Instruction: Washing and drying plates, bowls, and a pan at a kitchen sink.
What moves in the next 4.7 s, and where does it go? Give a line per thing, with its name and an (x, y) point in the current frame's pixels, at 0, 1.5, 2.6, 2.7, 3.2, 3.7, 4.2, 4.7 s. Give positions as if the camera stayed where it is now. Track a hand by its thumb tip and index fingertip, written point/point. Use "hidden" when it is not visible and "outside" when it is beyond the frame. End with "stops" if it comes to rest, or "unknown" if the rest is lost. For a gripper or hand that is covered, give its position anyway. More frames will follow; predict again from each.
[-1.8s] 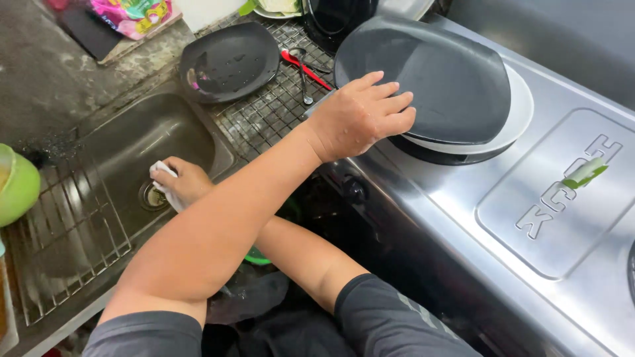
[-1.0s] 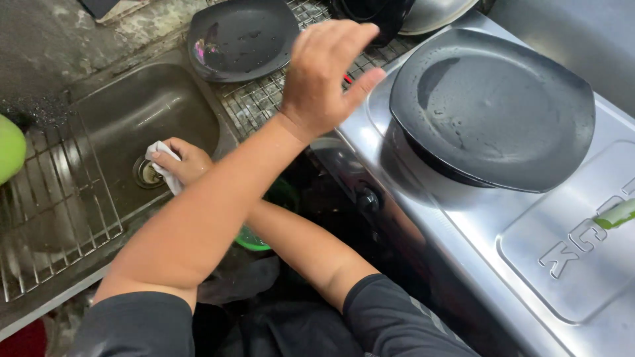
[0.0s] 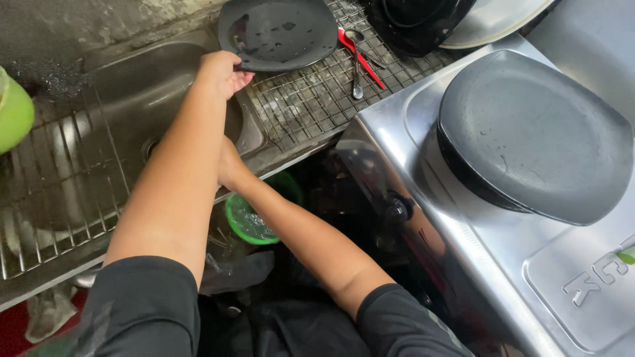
black squarish plate: (279, 32) (91, 120) (126, 127) (125, 128) (132, 121) (120, 119) (101, 128) (106, 123)
white wiping cloth: hidden (211, 168) (218, 161) (221, 160) (112, 122) (78, 118) (188, 58) (106, 149)
left hand: (237, 58)/(240, 58) (68, 136)/(43, 128) (102, 160)/(91, 147) (102, 160)/(91, 147) (108, 160)/(97, 146) (107, 160)/(96, 144) (96, 164)/(84, 143) (92, 167)/(82, 147)
right hand: (192, 148)/(193, 131) (194, 150)/(203, 123) (206, 137)/(218, 128) (214, 135)/(221, 128) (134, 138)/(110, 115) (107, 142)/(72, 111) (182, 69)/(190, 43) (132, 177)/(104, 150)

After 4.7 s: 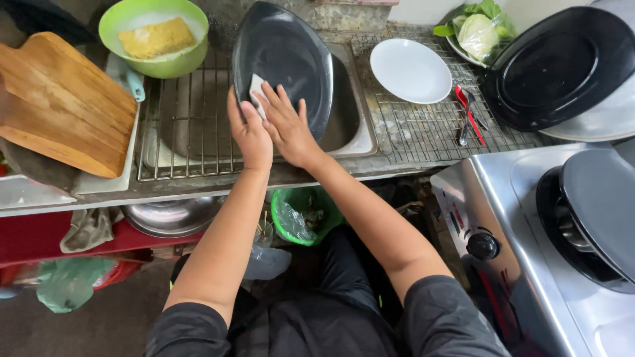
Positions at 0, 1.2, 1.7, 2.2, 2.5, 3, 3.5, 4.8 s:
black squarish plate: (283, 72) (289, 69) (295, 81) (270, 82) (290, 77) (292, 80) (266, 59) (319, 42)
white wiping cloth: (258, 93) (348, 58) (368, 77) (286, 112) (300, 51) (298, 20) (306, 120) (316, 120)
left hand: (245, 102)/(237, 85) (233, 96)/(234, 74) (210, 65)/(247, 100) (233, 85)/(254, 84) (255, 97)/(270, 89) (258, 105)/(267, 108) (237, 96)/(250, 77) (310, 92)/(307, 81)
right hand: (264, 124)/(256, 93) (331, 63)/(359, 45) (350, 88)/(352, 77) (281, 133)/(289, 90) (296, 60)/(304, 34) (298, 28)/outside (307, 126)/(318, 105) (318, 109)/(318, 114)

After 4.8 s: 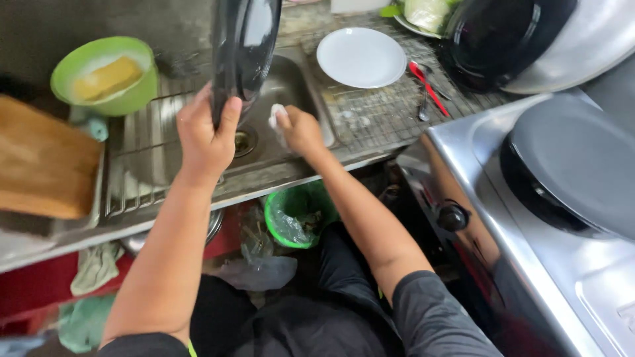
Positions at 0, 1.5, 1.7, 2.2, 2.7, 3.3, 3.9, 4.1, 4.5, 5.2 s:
black squarish plate: (245, 50) (591, 165) (586, 154) stops
white round plate: (361, 58) (361, 58) (361, 58) (345, 59) (323, 28) (209, 92) (230, 99) (225, 98) (224, 94) (225, 101)
white wiping cloth: (279, 123) (266, 122) (264, 124) (265, 121) (279, 121) (293, 120) (206, 118) (224, 84) (203, 89) (246, 57)
left hand: (239, 99)/(236, 89) (552, 203)/(565, 171) (451, 63)/(447, 41) (331, 83)/(330, 83) (295, 64)/(300, 58) (200, 131)/(180, 109) (210, 127)/(199, 112) (199, 131)/(185, 116) (195, 129)/(185, 114) (199, 126)/(192, 110)
right hand: (277, 112)/(280, 117) (263, 120)/(266, 121) (261, 120)/(263, 122) (261, 119)/(269, 130) (268, 124)/(272, 117) (291, 112)/(299, 103) (218, 134)/(206, 115) (227, 103)/(224, 73) (206, 109)/(200, 77) (235, 78)/(250, 45)

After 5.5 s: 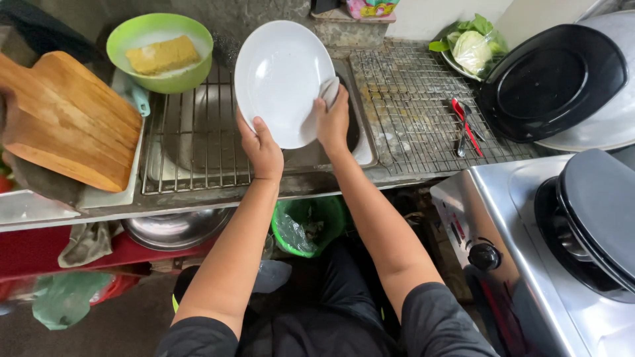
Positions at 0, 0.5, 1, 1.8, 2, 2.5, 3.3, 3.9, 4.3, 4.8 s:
white round plate: (285, 84) (285, 95) (291, 95) (294, 117) (296, 109) (302, 116) (283, 95) (290, 100) (303, 78) (626, 163)
white wiping cloth: (329, 92) (295, 96) (329, 89) (315, 151) (293, 139) (293, 121) (309, 125) (313, 83) (334, 121) (314, 126)
left hand: (255, 117)/(243, 100) (260, 119)/(262, 106) (254, 118)/(259, 103) (271, 120)/(280, 110) (272, 120)/(285, 113) (287, 125)/(296, 119) (271, 120)/(278, 107) (250, 119)/(269, 103) (270, 97)/(276, 82) (559, 199)/(593, 190)
right hand: (318, 98)/(338, 81) (287, 115)/(299, 85) (315, 105)/(339, 71) (330, 158)/(312, 137) (289, 153)/(286, 115) (285, 117)/(288, 83) (301, 129)/(310, 116) (305, 93)/(318, 69) (336, 109)/(332, 111) (312, 124)/(317, 125)

